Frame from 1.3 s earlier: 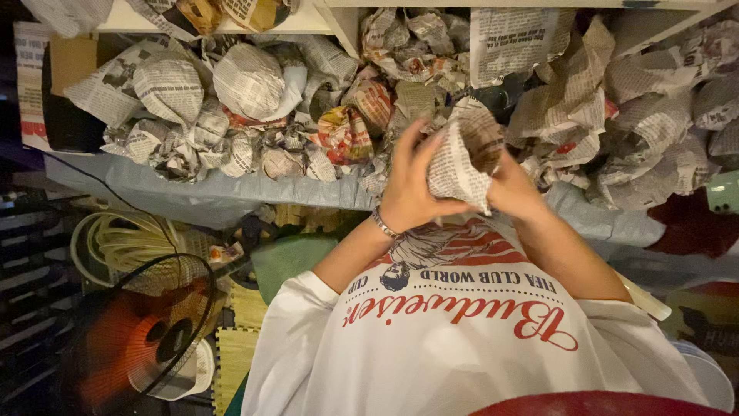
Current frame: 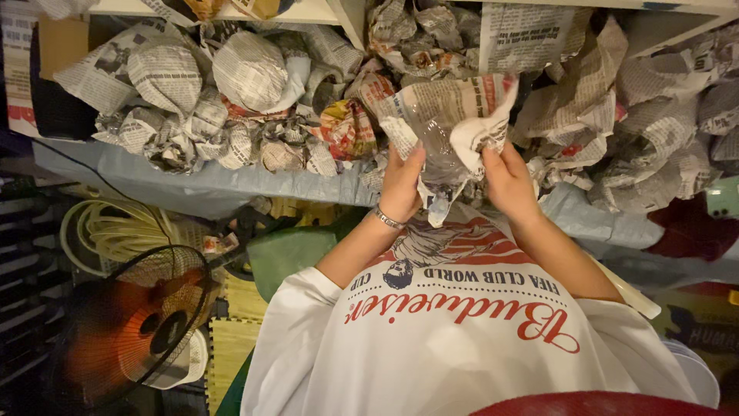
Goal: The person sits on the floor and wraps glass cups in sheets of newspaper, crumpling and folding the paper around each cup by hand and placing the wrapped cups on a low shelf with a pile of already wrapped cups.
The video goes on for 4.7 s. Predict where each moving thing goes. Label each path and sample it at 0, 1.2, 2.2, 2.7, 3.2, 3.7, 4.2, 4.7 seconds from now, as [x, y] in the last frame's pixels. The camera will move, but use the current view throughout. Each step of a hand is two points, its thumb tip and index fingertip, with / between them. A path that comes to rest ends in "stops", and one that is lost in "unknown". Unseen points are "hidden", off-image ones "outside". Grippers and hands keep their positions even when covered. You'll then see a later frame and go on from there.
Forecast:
glass cup in newspaper: [441, 133] [430, 161] [412, 208] [406, 192] [411, 194] [420, 192] [414, 189] [419, 183]
left hand: [414, 148]/[410, 127] [406, 156]/[409, 149] [383, 191]/[389, 182] [379, 172]/[413, 186] [387, 177]/[413, 184] [399, 176]/[420, 184] [389, 173]/[404, 177] [393, 165]/[408, 166]
right hand: [486, 152]/[478, 130] [430, 200]/[431, 161] [444, 233]/[454, 207] [520, 252]/[519, 253] [555, 242]/[545, 223] [541, 244]/[538, 229] [545, 235]/[539, 234] [539, 252]/[530, 251]

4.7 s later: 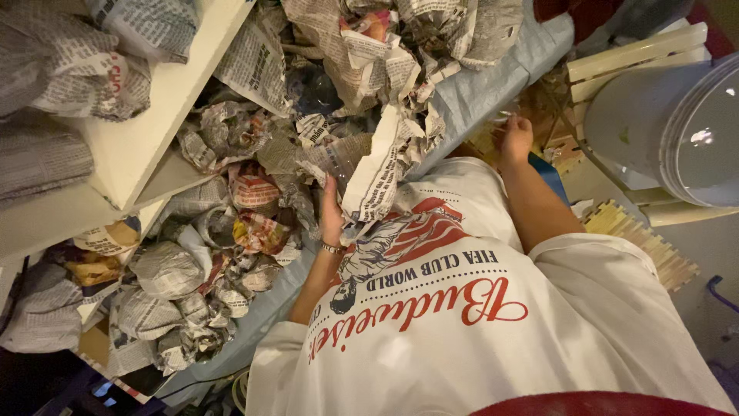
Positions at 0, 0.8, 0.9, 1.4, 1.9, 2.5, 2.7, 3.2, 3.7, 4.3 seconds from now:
glass cup in newspaper: [360, 168] [382, 159] [386, 160] [404, 151] [384, 157] [352, 145] [343, 143] [345, 127] [384, 154] [392, 172]
strip of clear tape: [501, 118] [455, 105] [448, 103] [406, 91] [368, 111] hidden hidden hidden [357, 114] [367, 122]
left hand: [327, 179]/[341, 165] [362, 144]/[388, 133] [364, 145]/[394, 134] [423, 207]/[367, 142] [387, 158]/[350, 126] [337, 153]/[344, 135] [324, 154]/[343, 133] [338, 144]/[355, 127] [352, 160]/[349, 133] [370, 179]/[354, 152]
right hand: [515, 102]/[508, 109] [402, 149]/[374, 121] [403, 135]/[380, 119] [420, 93]/[414, 105] [384, 111]/[384, 124] [400, 198]/[366, 154] [406, 205]/[364, 171] [386, 203]/[360, 170] [367, 105]/[381, 115] [383, 102]/[403, 118]

